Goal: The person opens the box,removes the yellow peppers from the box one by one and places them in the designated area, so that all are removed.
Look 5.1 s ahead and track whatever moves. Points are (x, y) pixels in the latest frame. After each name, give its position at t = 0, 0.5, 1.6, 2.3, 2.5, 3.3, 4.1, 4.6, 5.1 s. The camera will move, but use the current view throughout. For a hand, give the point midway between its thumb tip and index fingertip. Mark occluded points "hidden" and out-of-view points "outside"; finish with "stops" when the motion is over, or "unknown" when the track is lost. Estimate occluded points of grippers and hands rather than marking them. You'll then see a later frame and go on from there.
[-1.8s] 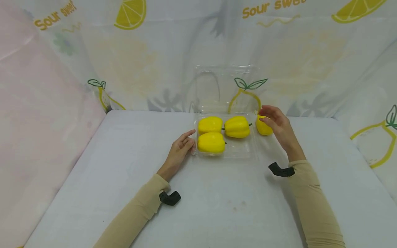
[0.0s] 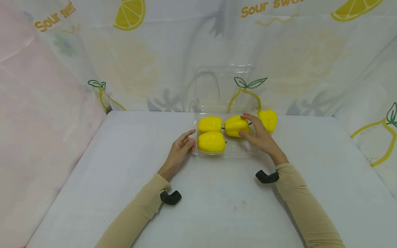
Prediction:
yellow bell pepper: (236, 127) (236, 126) (237, 127) (237, 126) (237, 126) (240, 123) (245, 119) (248, 118) (256, 116)
right hand: (237, 125) (237, 126) (237, 127) (237, 126) (237, 126) (242, 122) (247, 118) (251, 116) (256, 112)

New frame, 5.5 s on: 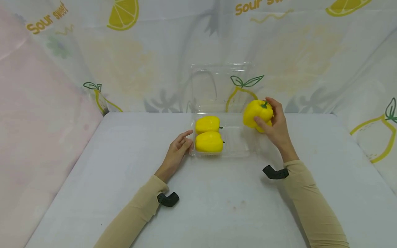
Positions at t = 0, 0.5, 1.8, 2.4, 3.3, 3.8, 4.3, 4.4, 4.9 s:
yellow bell pepper: (257, 114) (263, 113) (276, 111) (283, 111) (288, 112) (289, 113) (288, 115) (288, 116) (288, 119)
right hand: (258, 108) (264, 106) (278, 102) (285, 102) (291, 102) (293, 103) (292, 105) stops

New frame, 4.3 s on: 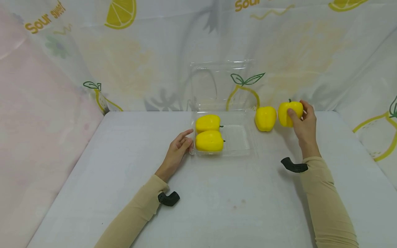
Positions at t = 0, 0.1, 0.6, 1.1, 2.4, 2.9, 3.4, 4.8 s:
right hand: (294, 103) (293, 104) (293, 106) (293, 109) (293, 114) (294, 114) (298, 113) (281, 103)

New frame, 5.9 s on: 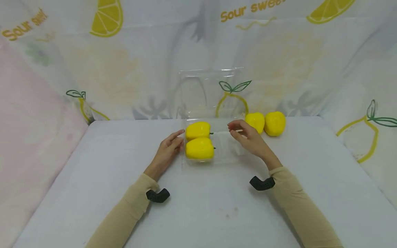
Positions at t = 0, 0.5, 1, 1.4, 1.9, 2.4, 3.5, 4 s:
right hand: (227, 129) (219, 134) (214, 139) (207, 146) (204, 149) (203, 149) (205, 145) (205, 144)

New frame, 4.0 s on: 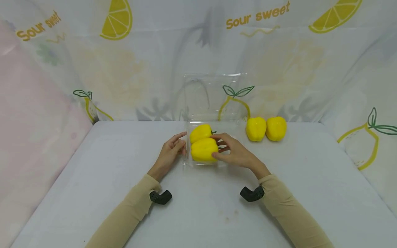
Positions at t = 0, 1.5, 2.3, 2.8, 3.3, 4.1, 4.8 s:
yellow bell pepper: (205, 149) (211, 149) (217, 145) (219, 141) (224, 140) (235, 138) (239, 136)
right hand: (208, 146) (212, 143) (217, 138) (220, 136) (223, 133) (232, 131) (239, 129)

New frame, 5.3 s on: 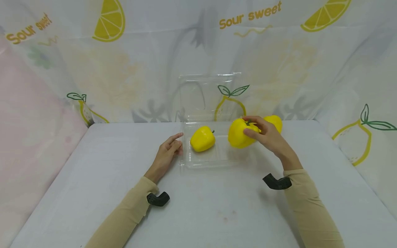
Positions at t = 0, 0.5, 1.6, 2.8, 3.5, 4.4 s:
yellow bell pepper: (243, 134) (249, 133) (259, 137) (261, 146) (261, 149) (262, 150)
right hand: (241, 125) (247, 124) (257, 128) (256, 135) (255, 139) (257, 139)

